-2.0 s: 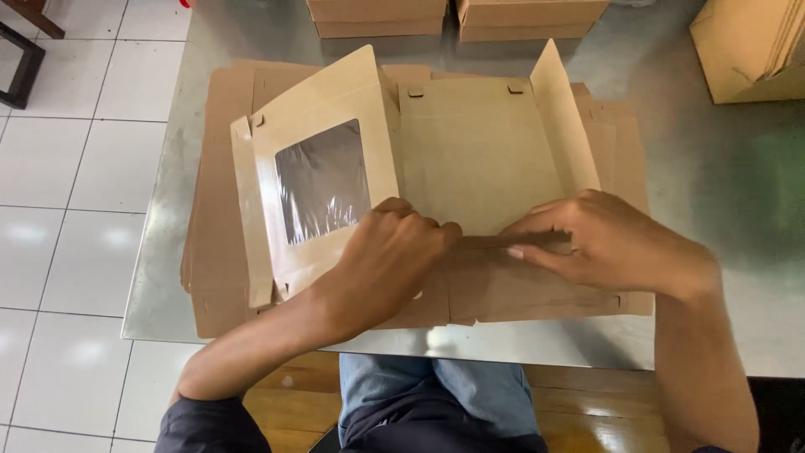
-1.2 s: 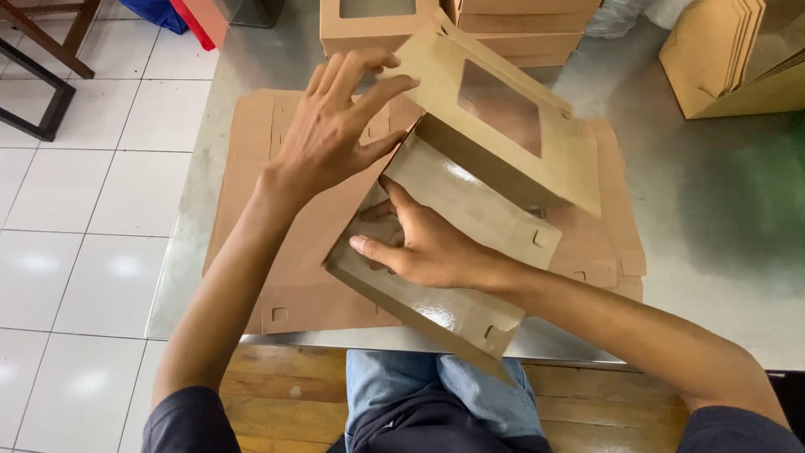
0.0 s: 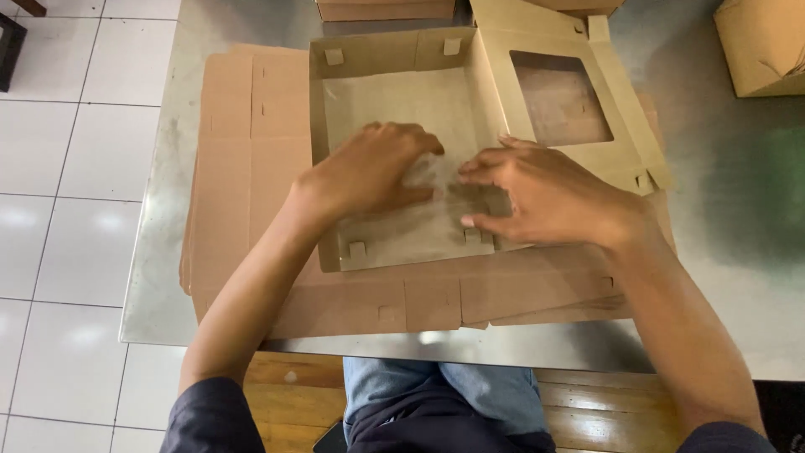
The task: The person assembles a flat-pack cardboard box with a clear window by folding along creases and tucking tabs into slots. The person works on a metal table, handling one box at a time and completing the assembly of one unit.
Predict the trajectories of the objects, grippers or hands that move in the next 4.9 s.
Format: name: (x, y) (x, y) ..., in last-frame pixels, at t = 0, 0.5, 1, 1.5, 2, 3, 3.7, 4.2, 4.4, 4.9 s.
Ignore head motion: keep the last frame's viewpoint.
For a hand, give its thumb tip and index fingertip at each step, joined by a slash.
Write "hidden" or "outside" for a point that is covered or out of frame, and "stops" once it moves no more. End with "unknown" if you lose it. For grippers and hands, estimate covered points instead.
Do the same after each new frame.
brown cardboard box with clear window: (472, 138) (476, 149) (482, 152) (491, 136) (489, 130) (489, 125) (493, 129) (501, 131) stops
left hand: (432, 195)/(439, 157) (423, 282)/(432, 207) (430, 268)/(418, 213) (419, 214)/(415, 213) (419, 191)/(471, 169) (468, 181)/(455, 178) (461, 181)/(457, 170) (453, 222)/(463, 228) (459, 234)/(469, 238) (461, 215)/(478, 219)
right hand: (463, 224)/(458, 178) (478, 254)/(470, 209) (482, 260)/(473, 212) (511, 226)/(499, 188) (554, 232)/(514, 196) (500, 178)/(510, 175) (528, 196)/(531, 199) (547, 203)/(537, 198) (560, 202)/(542, 198) (512, 187)/(515, 180)

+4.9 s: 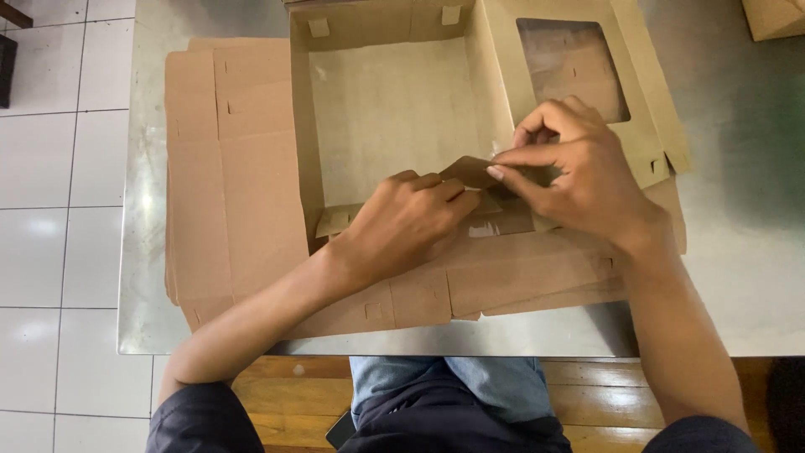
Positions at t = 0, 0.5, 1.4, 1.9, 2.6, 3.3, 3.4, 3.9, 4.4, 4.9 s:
brown cardboard box with clear window: (475, 113) (470, 114) (472, 109) (487, 113) (494, 116) (500, 120) (499, 120) (498, 115) (497, 111) (484, 113)
left hand: (439, 204)/(457, 208) (452, 184)/(472, 194) (445, 177)/(465, 191) (462, 184)/(466, 200) (466, 185)/(473, 197) (470, 190)/(477, 198) (469, 189)/(478, 197) (471, 183)/(469, 199) (469, 188)/(461, 200) (477, 192)/(467, 204)
right hand: (490, 171)/(493, 163) (504, 166)/(487, 148) (488, 166)/(476, 158) (498, 172)/(491, 169) (492, 174)/(487, 170) (495, 175)/(491, 174) (493, 176)/(487, 174) (495, 179)/(489, 184) (501, 179)/(497, 200) (521, 164)/(502, 190)

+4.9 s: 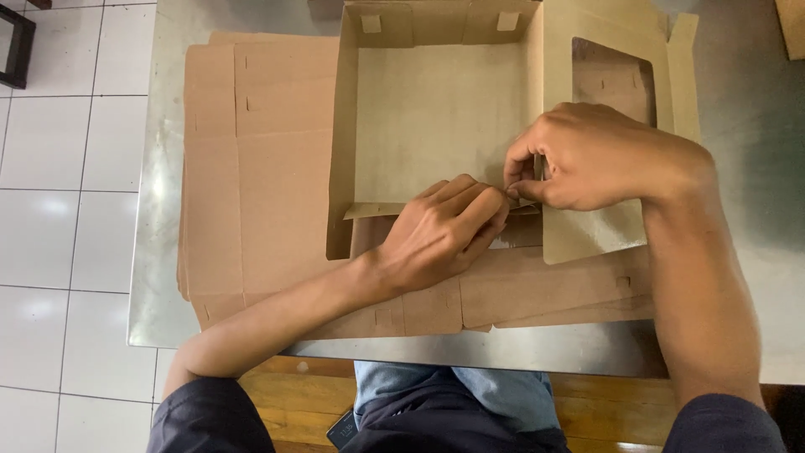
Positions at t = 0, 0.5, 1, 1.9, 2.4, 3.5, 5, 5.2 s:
brown cardboard box with clear window: (509, 126) (511, 126) (516, 127) (531, 98) (540, 98) (552, 102) (495, 123) (494, 125)
left hand: (498, 206)/(487, 218) (478, 209)/(511, 211) (485, 202)/(482, 221) (375, 250)/(414, 180) (388, 222)/(399, 212) (405, 146)/(398, 154) (389, 175)/(383, 199) (391, 182)/(382, 206)
right hand: (544, 179)/(522, 204) (509, 195)/(511, 200) (521, 199)/(504, 207) (595, 164)/(598, 169) (525, 192)/(527, 155) (487, 208)/(497, 203) (403, 209)/(393, 215) (402, 210)/(394, 214)

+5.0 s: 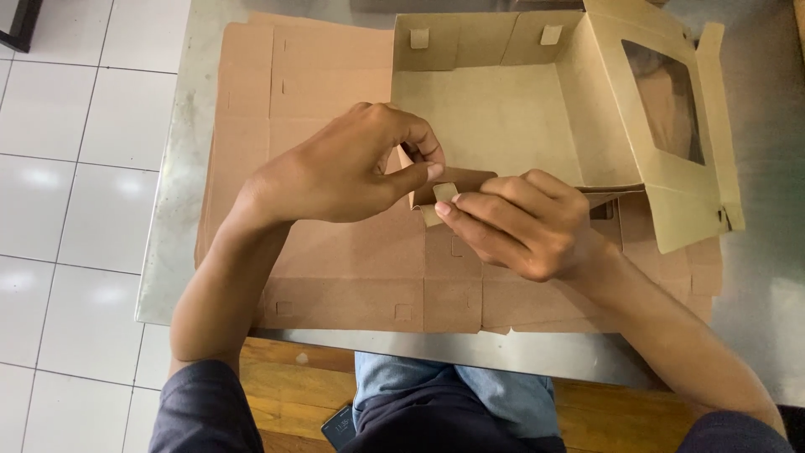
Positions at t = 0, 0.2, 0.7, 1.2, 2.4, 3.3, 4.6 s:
brown cardboard box with clear window: (560, 123) (557, 125) (556, 113) (553, 122) (529, 138) (590, 153) (468, 112)
left hand: (442, 167)/(432, 190) (445, 174)/(432, 196) (439, 205)/(434, 200) (417, 226)/(416, 218) (365, 215)/(385, 211) (409, 290)/(406, 303) (629, 79)/(577, 86)
right hand: (455, 201)/(443, 206) (450, 202)/(443, 206) (444, 204)/(467, 165) (444, 228)/(445, 218) (690, 198)/(695, 182) (734, 200)/(739, 182) (577, 69)/(562, 54)

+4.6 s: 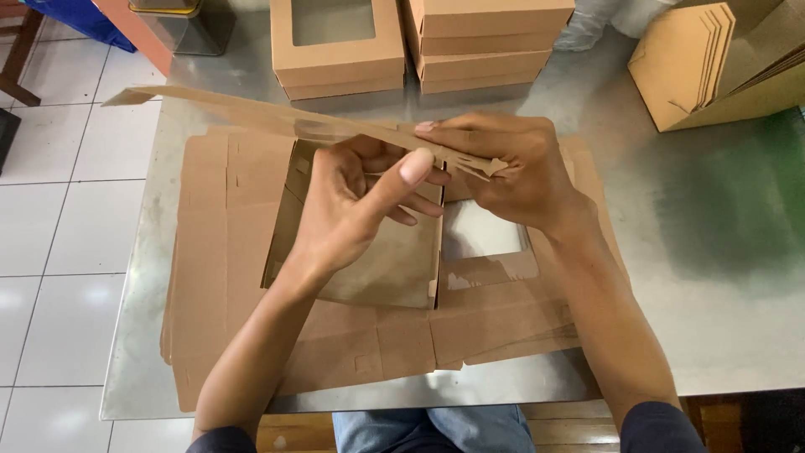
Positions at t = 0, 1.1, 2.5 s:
brown cardboard box with clear window: (358, 189) (347, 174) (328, 185)
left hand: (430, 160)/(432, 161) (432, 158)/(415, 161) (434, 158)/(424, 153)
right hand: (436, 149)/(418, 142) (473, 127)/(471, 122) (455, 134)/(458, 128)

